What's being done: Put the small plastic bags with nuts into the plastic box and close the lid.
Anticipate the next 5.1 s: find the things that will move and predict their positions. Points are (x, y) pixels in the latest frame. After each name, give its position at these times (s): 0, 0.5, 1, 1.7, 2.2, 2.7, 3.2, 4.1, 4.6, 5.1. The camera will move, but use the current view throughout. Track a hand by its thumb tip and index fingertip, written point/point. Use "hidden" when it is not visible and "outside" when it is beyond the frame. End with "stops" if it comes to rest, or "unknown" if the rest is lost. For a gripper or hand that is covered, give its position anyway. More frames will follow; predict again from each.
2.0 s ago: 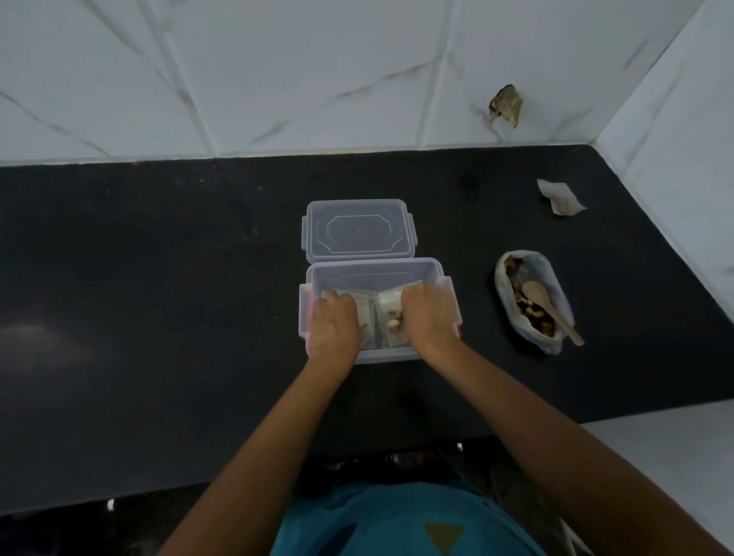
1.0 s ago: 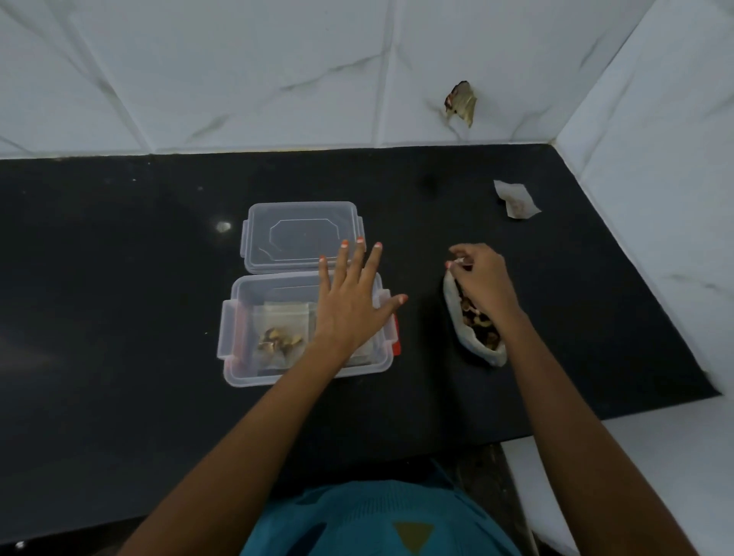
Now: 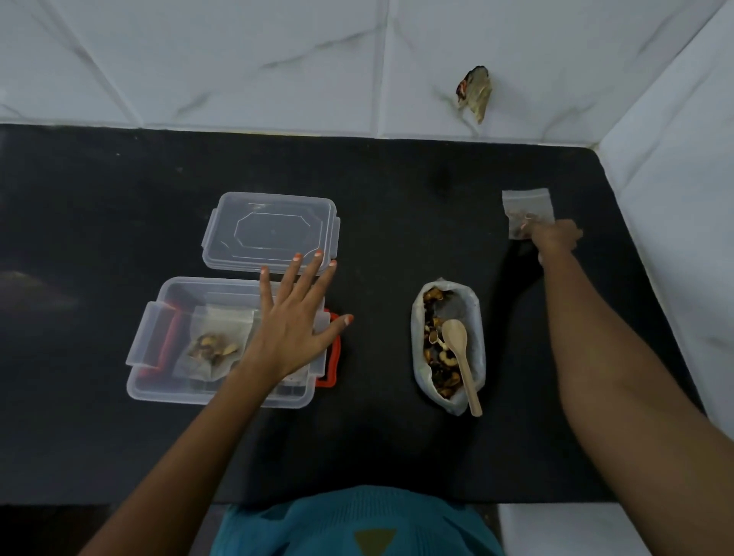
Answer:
small plastic bag of nuts: (528, 213) (514, 207) (402, 243) (251, 326) (252, 348) stops
clear plastic lid: (271, 232) (271, 232) (271, 232) (271, 232) (271, 232) (271, 232) (271, 232) (270, 232) (261, 219) (240, 309)
left hand: (356, 313)/(334, 255) (354, 315)/(334, 254) (352, 315)/(335, 254) (242, 329)/(243, 300) (236, 341)/(227, 313) (235, 332)/(235, 316) (203, 251)/(205, 249) (205, 238)/(209, 233) (175, 216)/(170, 192) (145, 310)/(139, 280)
right hand: (522, 223)/(551, 225) (513, 216)/(521, 212) (407, 262)/(413, 249) (258, 337)/(286, 320) (281, 346)/(284, 332) (262, 347)/(272, 322) (288, 244)/(290, 237) (319, 239)/(332, 238) (324, 228)/(342, 212) (312, 316)/(326, 296)

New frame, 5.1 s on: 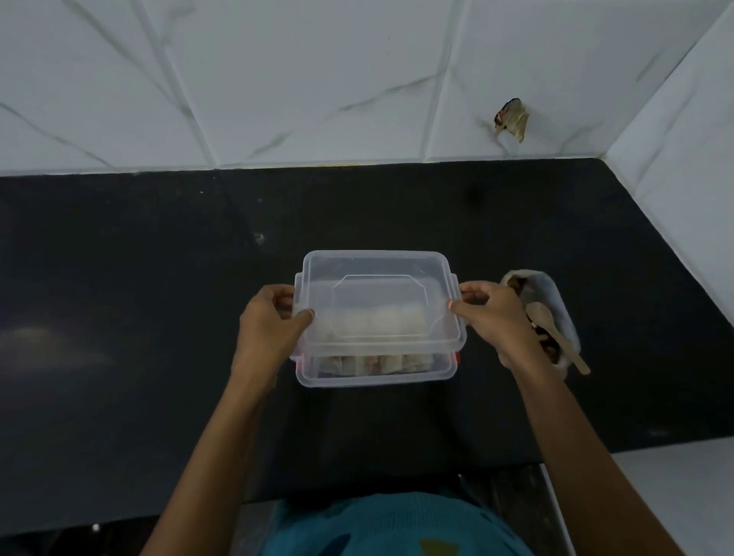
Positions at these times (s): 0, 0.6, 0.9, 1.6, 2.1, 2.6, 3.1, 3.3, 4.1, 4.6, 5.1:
clear plastic lid: (378, 302) (375, 328) stops
left hand: (308, 307)/(293, 284) (308, 331)/(286, 307) (307, 287)/(302, 286) (299, 316)/(279, 306) (306, 352)/(293, 340) (336, 327)/(310, 284) (353, 328)/(330, 285) (415, 323)/(387, 270) (436, 332)/(408, 280) (286, 312)/(298, 316) (309, 332)/(305, 314)
right hand: (448, 298)/(451, 282) (443, 310)/(453, 298) (430, 276)/(431, 286) (445, 301)/(450, 293) (444, 354)/(449, 337) (413, 320)/(432, 279) (409, 316)/(414, 285) (455, 302)/(446, 294) (443, 316)/(453, 288) (323, 332)/(342, 279) (321, 333)/(341, 279)

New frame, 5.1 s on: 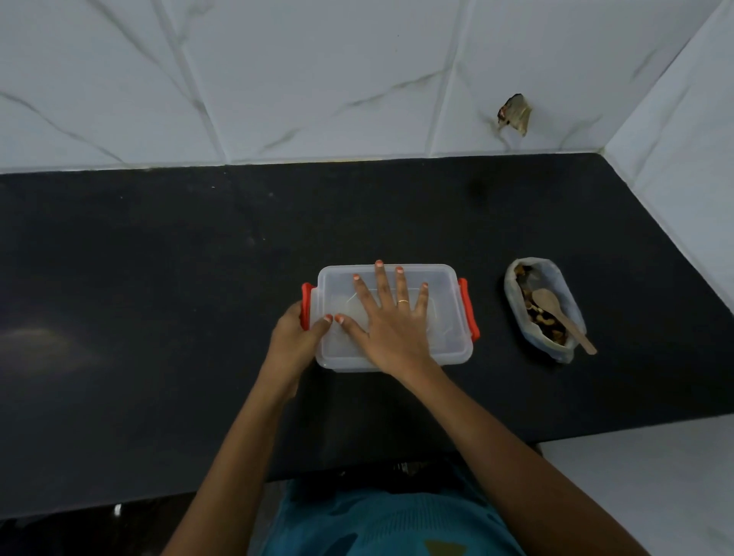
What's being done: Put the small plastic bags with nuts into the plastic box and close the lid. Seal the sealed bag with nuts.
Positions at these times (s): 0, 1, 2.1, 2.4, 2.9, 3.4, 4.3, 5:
clear plastic lid: (392, 315) (389, 315) (369, 203) (368, 202) (372, 192) stops
clear plastic box with red latches: (391, 323) (389, 323) (370, 214) (368, 213) (371, 205) (362, 206) stops
wooden spoon: (561, 318) (561, 318) (561, 318) (561, 318) (561, 318) (566, 314) (575, 308) (498, 218)
left hand: (328, 314)/(322, 298) (332, 300)/(309, 280) (318, 184)/(306, 176) (317, 182)/(305, 174) (360, 176)/(351, 161) (507, 278)/(498, 247) (530, 314)/(517, 283) (514, 289)/(505, 285)
right hand: (339, 315)/(357, 264) (438, 298)/(458, 268) (413, 176)/(429, 165) (408, 175)/(427, 163) (447, 182)/(455, 167) (549, 278)/(542, 268) (588, 313)/(583, 306) (507, 221)/(503, 218)

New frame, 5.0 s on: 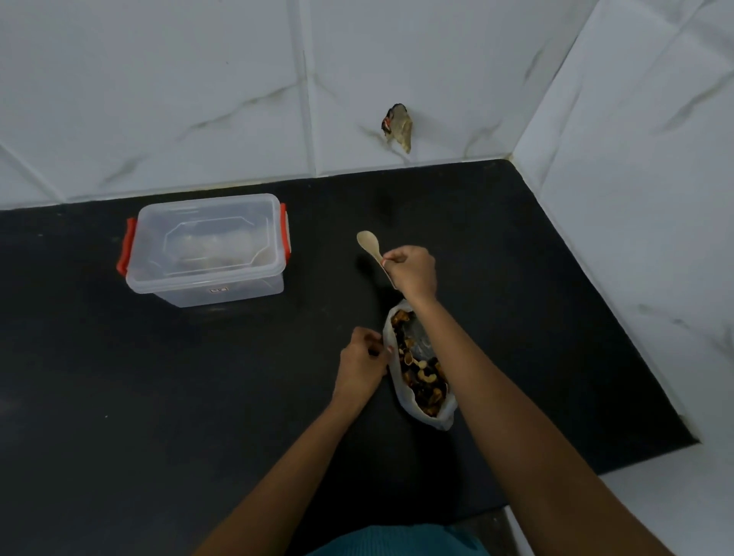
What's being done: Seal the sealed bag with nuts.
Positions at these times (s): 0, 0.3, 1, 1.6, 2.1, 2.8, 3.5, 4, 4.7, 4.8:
wooden spoon: (377, 254) (363, 245) stops
large zip bag of mixed nuts: (420, 367) (415, 369) (415, 365) (422, 361) (422, 363) (413, 389) (424, 383) (420, 377) (425, 383) (426, 385)
left hand: (389, 343)/(381, 336) (388, 343)/(380, 333) (386, 342)/(380, 332) (398, 304)/(395, 291) (398, 307)/(402, 301) (372, 366)/(371, 366) (357, 349)/(366, 347) (366, 349)/(368, 346) (365, 360)/(374, 361) (370, 362)/(378, 363)
right hand: (384, 259)/(382, 255) (368, 248)/(367, 245) (378, 251)/(373, 251) (444, 354)/(440, 351) (443, 400)/(451, 407) (456, 402)/(463, 385) (497, 384)/(494, 379) (490, 388)/(483, 382) (490, 396)/(483, 388) (480, 396)/(477, 389)

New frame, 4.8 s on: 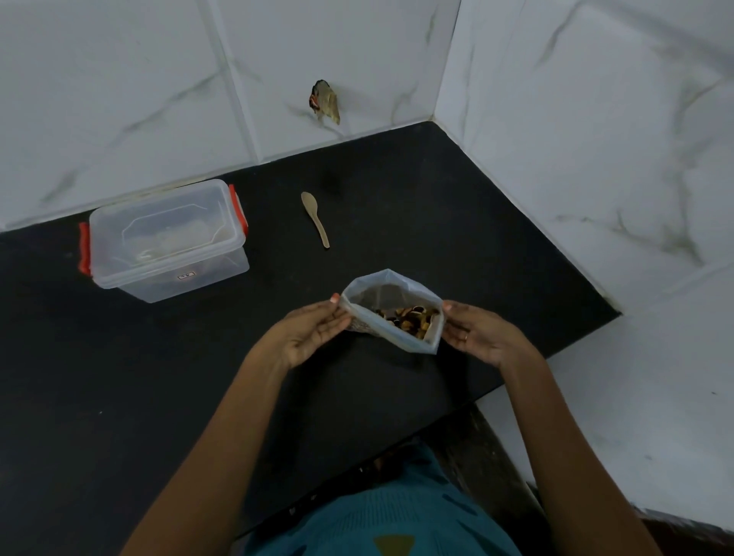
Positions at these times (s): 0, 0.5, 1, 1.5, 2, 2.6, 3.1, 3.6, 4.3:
large zip bag of mixed nuts: (393, 312) (391, 313) (396, 303) (396, 305) (395, 298) (396, 296) (391, 297) stops
left hand: (340, 302)/(347, 301) (349, 323)/(347, 309) (328, 281)/(329, 277) (326, 271)/(329, 275) (328, 274)/(331, 273) (325, 282)/(334, 282) (344, 295)/(346, 287) (328, 280)/(333, 276) (326, 268)/(328, 272)
right hand: (439, 309)/(436, 305) (437, 309)/(437, 300) (459, 293)/(456, 290) (464, 289)/(461, 284) (461, 291)/(456, 284) (468, 281)/(455, 285) (442, 301)/(435, 291) (457, 282)/(457, 277) (465, 277)/(454, 280)

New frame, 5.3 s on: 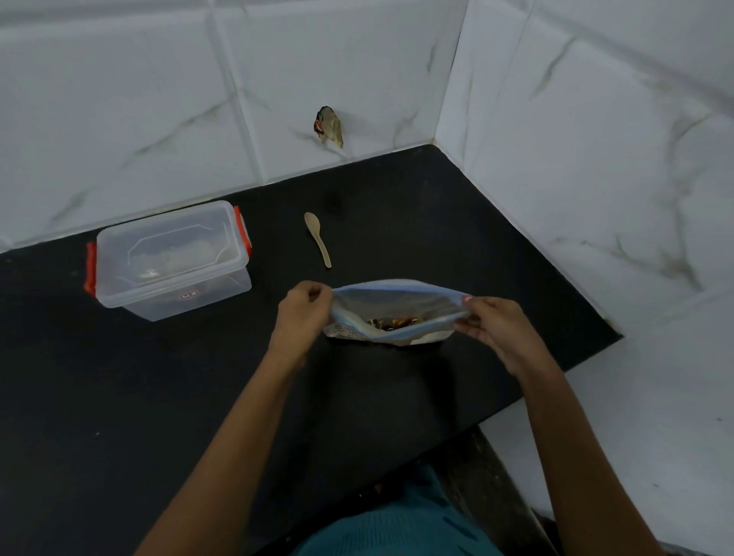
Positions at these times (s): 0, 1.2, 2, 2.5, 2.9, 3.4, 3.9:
left hand: (327, 289)/(333, 286) (354, 303)/(356, 289) (318, 289)/(342, 286) (326, 286)/(339, 277) (333, 284)/(345, 279) (341, 298)/(342, 277) (323, 267)/(327, 267)
right hand: (461, 301)/(455, 302) (453, 298)/(455, 283) (452, 310)/(450, 311) (456, 308)/(462, 302) (452, 302)/(455, 293) (456, 304)/(461, 290) (479, 283)/(469, 289)

